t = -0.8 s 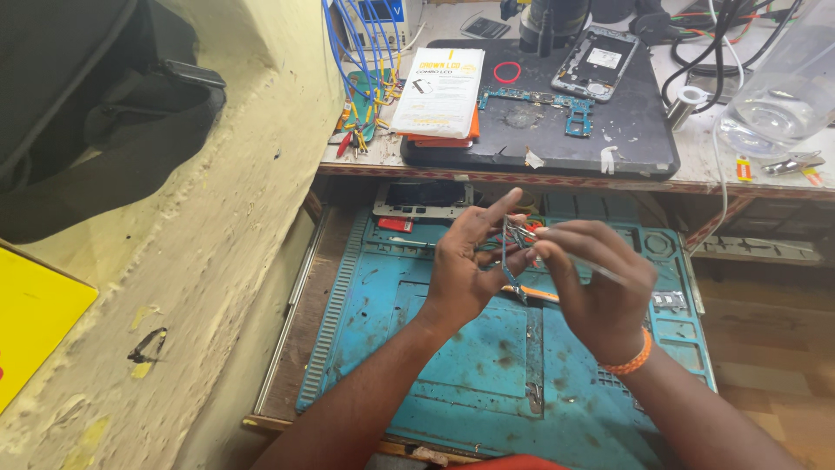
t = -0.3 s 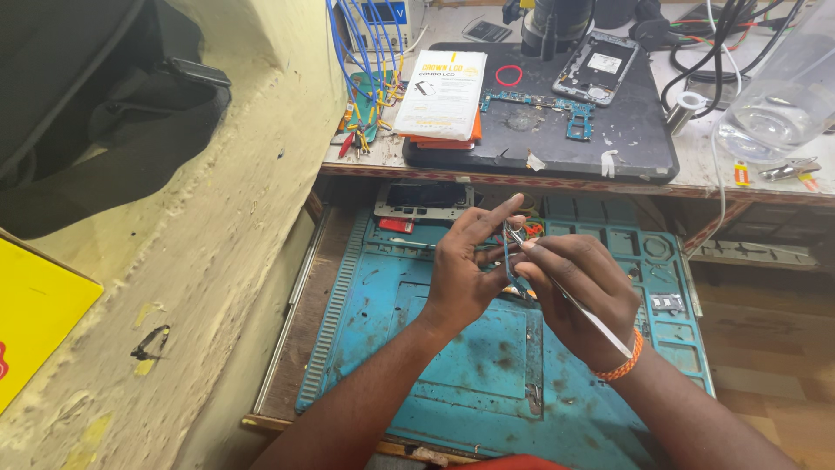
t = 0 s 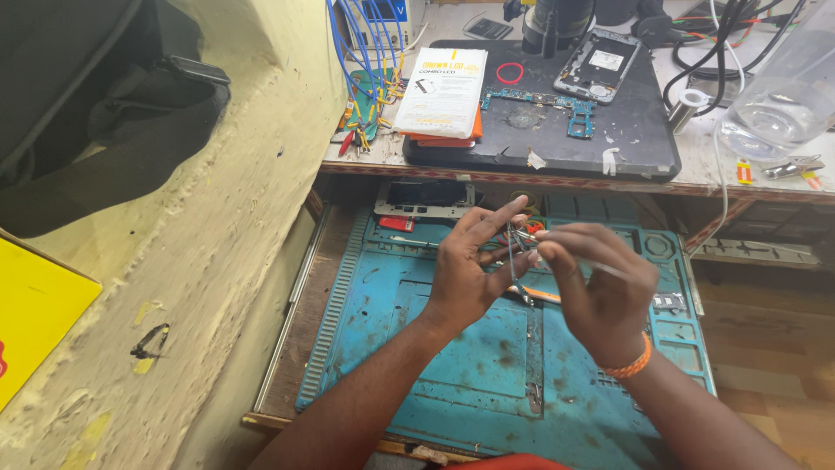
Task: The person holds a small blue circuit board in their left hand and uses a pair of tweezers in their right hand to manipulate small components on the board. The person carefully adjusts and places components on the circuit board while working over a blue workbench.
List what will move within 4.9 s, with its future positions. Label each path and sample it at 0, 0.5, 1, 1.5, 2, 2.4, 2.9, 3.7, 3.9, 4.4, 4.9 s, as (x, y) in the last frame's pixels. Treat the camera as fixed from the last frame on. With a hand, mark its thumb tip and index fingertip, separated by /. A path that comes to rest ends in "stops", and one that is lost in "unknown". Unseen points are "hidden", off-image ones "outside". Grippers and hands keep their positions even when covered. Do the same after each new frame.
small blue circuit board: (511, 260) (505, 257) (513, 258) (509, 256) (517, 261) (518, 261) (524, 243) (502, 249) stops
metal tweezers: (579, 260) (579, 260) (580, 282) (582, 277) (583, 265) (613, 236) (600, 258) (580, 290) (574, 293) (585, 285) (580, 298)
left hand: (539, 259)/(525, 197) (537, 257)/(522, 193) (540, 263)/(528, 200) (538, 262)/(527, 200) (540, 263)/(531, 204) (541, 263)/(533, 205) (509, 234)/(493, 183) (487, 219)/(518, 216) (488, 219)/(517, 219) (491, 222)/(508, 203) (487, 221)/(506, 198)
right hand: (544, 247)/(544, 236) (540, 246)/(544, 232) (530, 257)/(537, 240) (535, 251)/(539, 237) (542, 247)/(545, 236) (567, 224)/(555, 226) (550, 239)/(551, 226) (525, 277)/(523, 251) (523, 279)/(519, 252) (524, 277)/(528, 248) (521, 286)/(521, 255)

